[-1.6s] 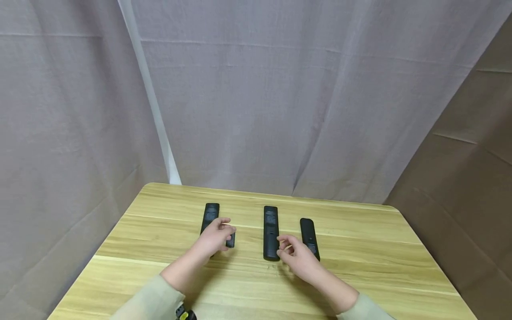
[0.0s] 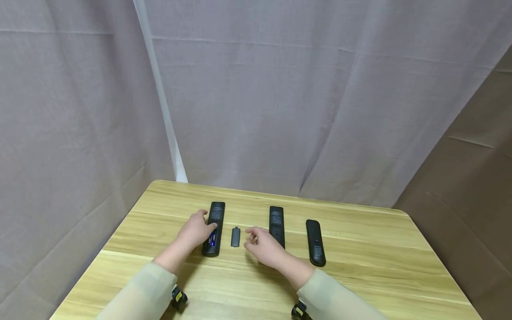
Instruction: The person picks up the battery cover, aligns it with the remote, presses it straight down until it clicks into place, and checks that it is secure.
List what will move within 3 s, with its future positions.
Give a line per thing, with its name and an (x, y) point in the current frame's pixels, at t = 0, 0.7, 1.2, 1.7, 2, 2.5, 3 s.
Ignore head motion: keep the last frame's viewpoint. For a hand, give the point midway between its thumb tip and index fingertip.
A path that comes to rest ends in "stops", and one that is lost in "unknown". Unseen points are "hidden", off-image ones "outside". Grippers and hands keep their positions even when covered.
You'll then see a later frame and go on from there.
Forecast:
right hand: (254, 236) (248, 230) stops

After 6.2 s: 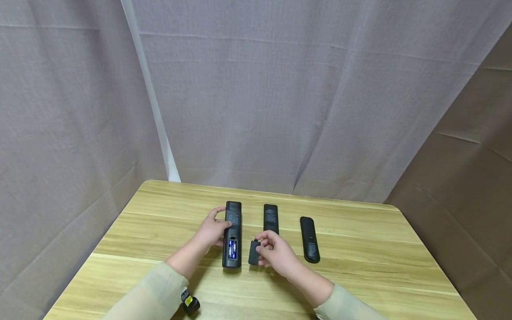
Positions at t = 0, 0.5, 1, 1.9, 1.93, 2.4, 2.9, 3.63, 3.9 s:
black remote with blue batteries: (233, 235) (237, 238) (242, 239) (246, 242) stops
left hand: (237, 214) (241, 217) (247, 218) (251, 220) stops

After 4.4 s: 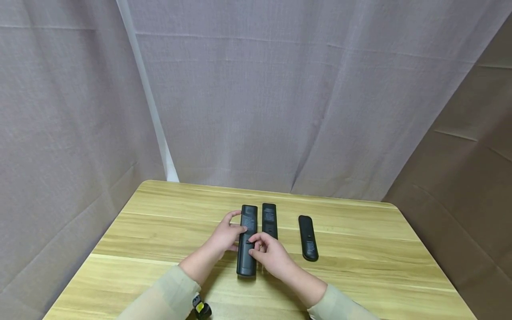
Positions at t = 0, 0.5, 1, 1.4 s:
right hand: (258, 245) (259, 243) (261, 238) (265, 232)

